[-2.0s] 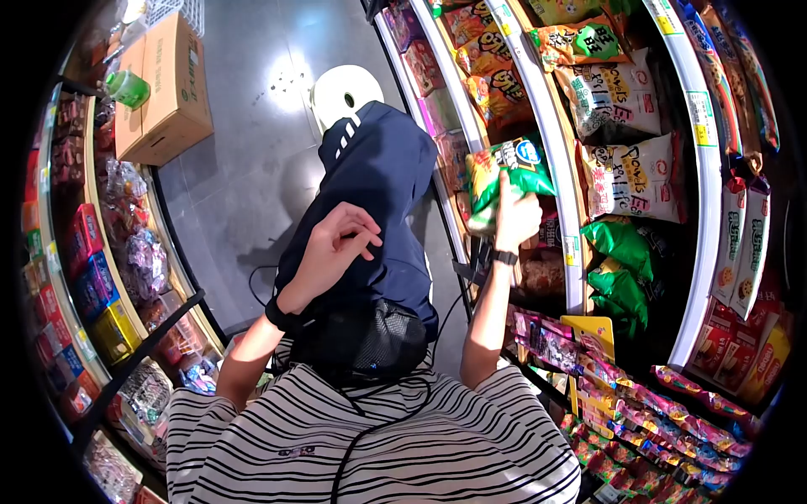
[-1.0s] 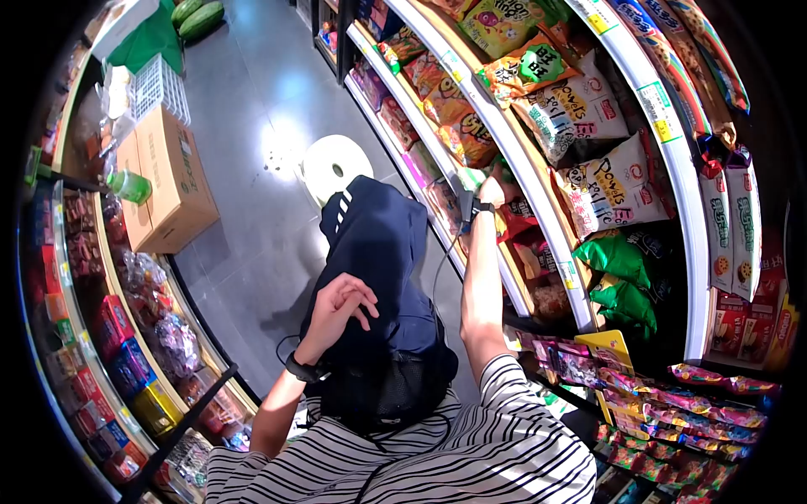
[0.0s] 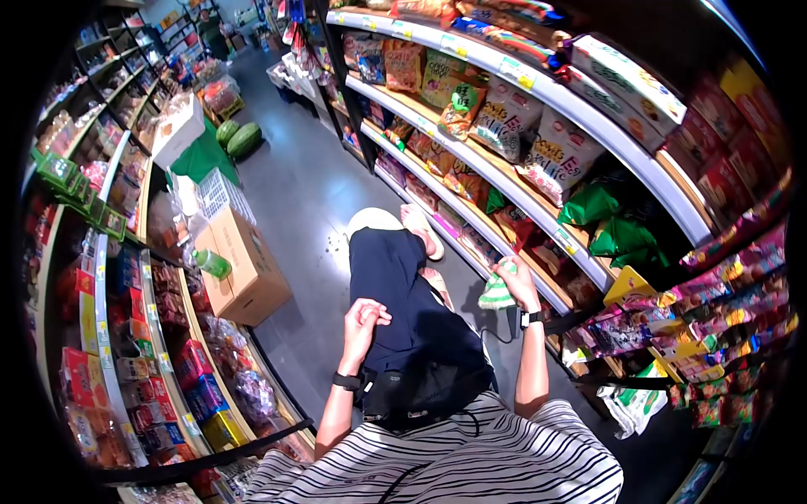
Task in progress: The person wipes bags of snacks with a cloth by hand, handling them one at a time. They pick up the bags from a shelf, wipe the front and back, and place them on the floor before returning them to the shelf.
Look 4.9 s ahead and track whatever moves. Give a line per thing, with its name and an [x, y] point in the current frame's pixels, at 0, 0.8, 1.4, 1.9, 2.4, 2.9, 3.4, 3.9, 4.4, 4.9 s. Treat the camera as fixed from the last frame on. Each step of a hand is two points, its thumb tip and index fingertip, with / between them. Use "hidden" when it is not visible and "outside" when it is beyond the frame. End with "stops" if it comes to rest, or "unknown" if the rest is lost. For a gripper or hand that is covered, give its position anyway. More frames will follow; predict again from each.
green and white striped cloth: [497, 291] [525, 286] [483, 263] [324, 220] hidden hidden hidden [376, 235] [452, 206] [414, 220]
pale green plastic stool: [373, 229] [373, 229] [373, 229] [373, 229] [345, 266] [354, 313] [367, 308] stops
orange snack bag: [472, 185] [472, 185] [472, 185] [472, 185] [472, 185] [472, 185] [472, 185] [472, 185] [470, 173] [420, 204]
left hand: [375, 306]/[379, 303] [342, 317]/[345, 311] [299, 343]/[283, 331] [261, 230]/[261, 228] [307, 182]/[308, 181] [339, 156]/[340, 156] [364, 159]/[367, 159] [375, 163]/[377, 162] [392, 187]/[394, 186] [380, 206]/[388, 186]
right hand: [495, 266]/[499, 263] [516, 256]/[523, 251] [478, 241]/[475, 224] [316, 196]/[311, 198] [332, 252]/[331, 245] [347, 301]/[347, 297] [340, 300]/[344, 304] [375, 238]/[377, 236] [454, 178]/[469, 194] [412, 204]/[426, 200]

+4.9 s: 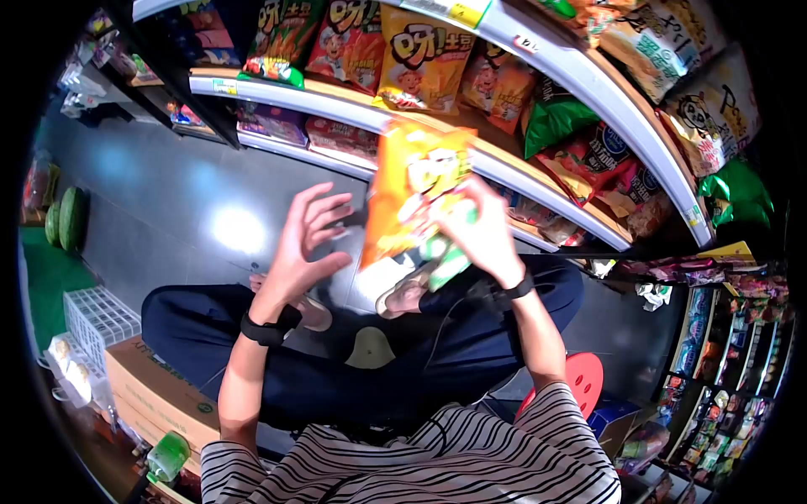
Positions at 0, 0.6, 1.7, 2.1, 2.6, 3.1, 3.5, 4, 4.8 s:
green and white striped cloth: [450, 246] [378, 189] [399, 172] [397, 217] [417, 189] [398, 184] [378, 198] [331, 259] [382, 249]
orange snack bag: [415, 189] [350, 227] [346, 229] [361, 234] [365, 218] [354, 243] [309, 221] [312, 220] [304, 223]
left hand: [353, 252]/[334, 189] [338, 225]/[333, 202] [349, 251]/[329, 208] [334, 228]/[328, 188] [316, 206]/[347, 202] [340, 234]/[346, 220] [299, 208]/[299, 195] [288, 205]/[300, 196] [261, 209]/[295, 187]
right hand: [429, 211]/[445, 185] [404, 201]/[403, 156] [403, 183]/[410, 165] [364, 246]/[381, 197] [434, 184]/[411, 161] [391, 218]/[391, 182] [389, 220]/[377, 188] [350, 287]/[329, 272] [386, 259]/[379, 244]

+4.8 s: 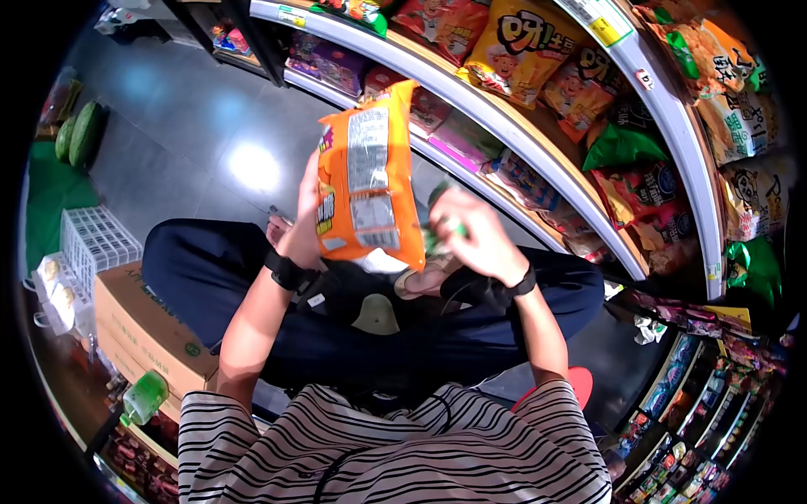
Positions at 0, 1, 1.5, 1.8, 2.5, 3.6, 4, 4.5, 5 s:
green and white striped cloth: [439, 224] [486, 182] [521, 181] [556, 156] [585, 186] [432, 204] [473, 196] [409, 256] [473, 187]
orange snack bag: [369, 179] [446, 199] [453, 194] stops
orange snack bag: [583, 92] [583, 92] [583, 92] [583, 89] [598, 113] [403, 206] [395, 193] [412, 216] [406, 220]
left hand: [323, 152]/[362, 138] [367, 176]/[375, 172] [380, 182]/[385, 177] [379, 186]/[386, 183] [388, 191]/[393, 190] [412, 217]/[392, 166] [405, 218]/[386, 166] [411, 253]/[414, 203] [396, 195]/[393, 177]
right hand: [441, 236]/[437, 218] [466, 184]/[467, 185] [533, 131]/[534, 131] [573, 117]/[593, 118] [597, 156]/[618, 163] [440, 239]/[432, 200] [468, 218]/[473, 178] [435, 289]/[414, 257] [467, 217]/[471, 177]

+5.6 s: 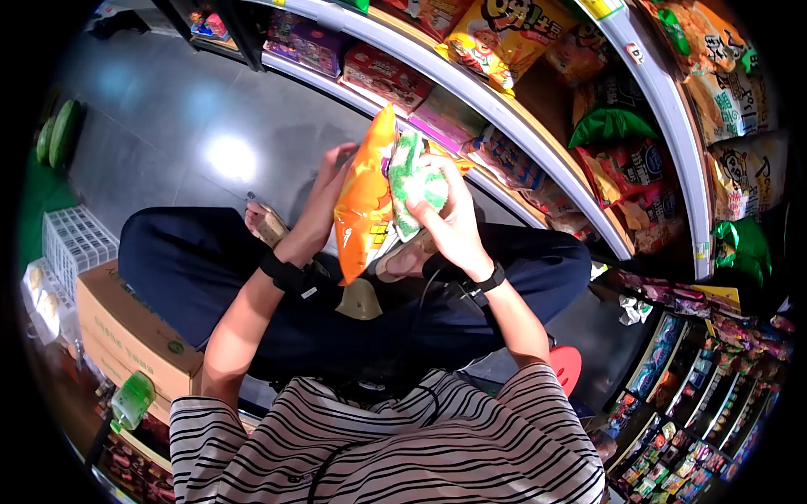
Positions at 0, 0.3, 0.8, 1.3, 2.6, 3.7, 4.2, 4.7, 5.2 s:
green and white striped cloth: [415, 184] [416, 171] [470, 154] [380, 237] [457, 187] [543, 106] [566, 205] [475, 230] [406, 157]
orange snack bag: [366, 195] [377, 194] [371, 183] [313, 143] [399, 144] [399, 144] [399, 144] hidden hidden
orange snack bag: [581, 53] [581, 53] [581, 53] [581, 53] [581, 53] [576, 70] [595, 137] [396, 171] [380, 189]
left hand: [353, 152]/[359, 144] [379, 170]/[369, 136] [338, 164]/[368, 155] [314, 118]/[342, 117] [376, 199]/[380, 152] [367, 222]/[371, 203] [382, 221]/[388, 199] [386, 167]/[382, 151] [377, 180]/[368, 162]
right hand: [409, 200]/[416, 160] [402, 200]/[413, 165] [455, 177]/[467, 143] [410, 247]/[388, 218] [435, 162]/[451, 154] [557, 73]/[564, 85] [588, 172]/[602, 185] [478, 196]/[486, 182] [410, 205]/[415, 144]

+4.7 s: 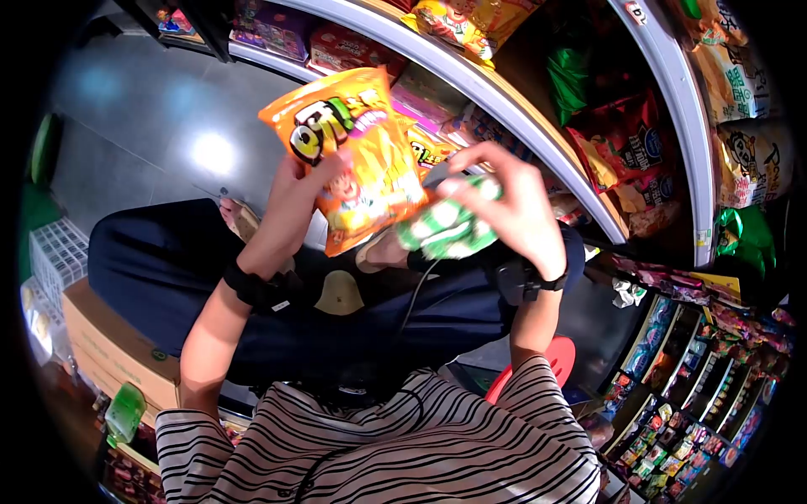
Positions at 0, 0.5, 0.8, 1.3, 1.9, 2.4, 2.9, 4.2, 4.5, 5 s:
green snack bag: [574, 73] [574, 73] [574, 73] [613, 92] [593, 87] [610, 92] [616, 96] stops
green and white striped cloth: [451, 220] [365, 141] [361, 145] [379, 157] [374, 157] [374, 158] [372, 148] [450, 115] [398, 154] [333, 183]
orange snack bag: [351, 157] [335, 180] [331, 171] [352, 176] [361, 178] [359, 178] [322, 177] [329, 163] [334, 171] [335, 160]
left hand: [346, 154]/[344, 136] [338, 168]/[331, 149] [333, 162]/[329, 141] [344, 174]/[334, 140] [345, 176]/[335, 145] [339, 174]/[332, 145] [345, 167]/[337, 137] [333, 169]/[316, 122] [311, 141]/[309, 122] [291, 155]/[330, 128]
right hand: [452, 182]/[463, 165] [374, 196]/[374, 125] [506, 99]/[553, 65] [608, 76]/[644, 90] [586, 82]/[615, 62] [574, 76]/[589, 62] [538, 72]/[549, 46] [457, 110]/[450, 88] [407, 143]/[391, 115] [357, 209]/[335, 166]

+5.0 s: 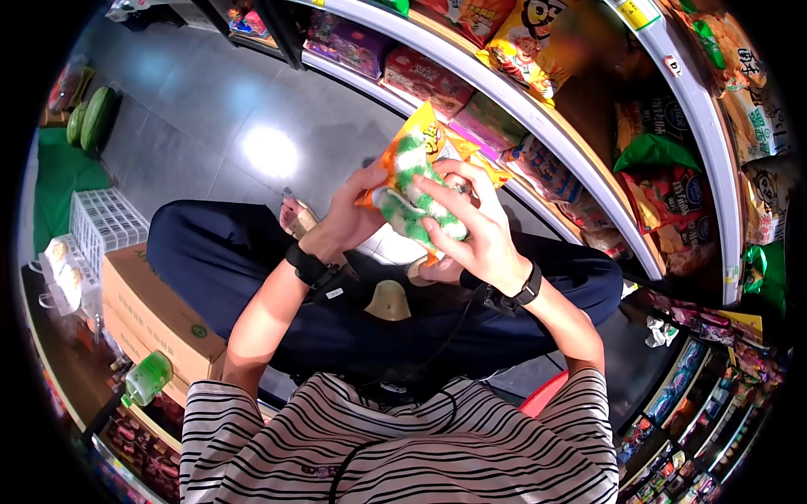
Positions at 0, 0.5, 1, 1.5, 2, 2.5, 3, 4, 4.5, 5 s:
green and white striped cloth: [416, 195] [509, 159] [439, 217] [451, 203] [522, 224] [494, 210] [518, 174] [552, 121] [534, 218] [540, 124]
orange snack bag: [422, 176] [425, 185] [368, 140] [401, 129] [407, 166] [423, 185] [419, 176] [429, 174] [429, 174] hidden
yellow snack bag: [536, 44] [536, 44] [536, 44] [536, 44] [536, 44] [536, 44] [536, 44] [548, 60] [493, 123] [420, 151]
left hand: [378, 166]/[410, 147] [362, 188]/[403, 159] [297, 133]/[337, 94] [403, 176]/[406, 144] [369, 188]/[386, 165] [378, 166]/[382, 157] [347, 143]/[340, 130] [367, 156]/[367, 145] [395, 167]/[399, 133] [414, 188]/[400, 135]
right hand: [433, 221]/[421, 181] [519, 165]/[518, 129] [451, 236]/[440, 208] [460, 219]/[452, 183] [520, 181]/[501, 166] [483, 192]/[479, 172] [431, 174]/[442, 165] [560, 91]/[551, 77] [521, 164]/[510, 150] [583, 113]/[554, 98]

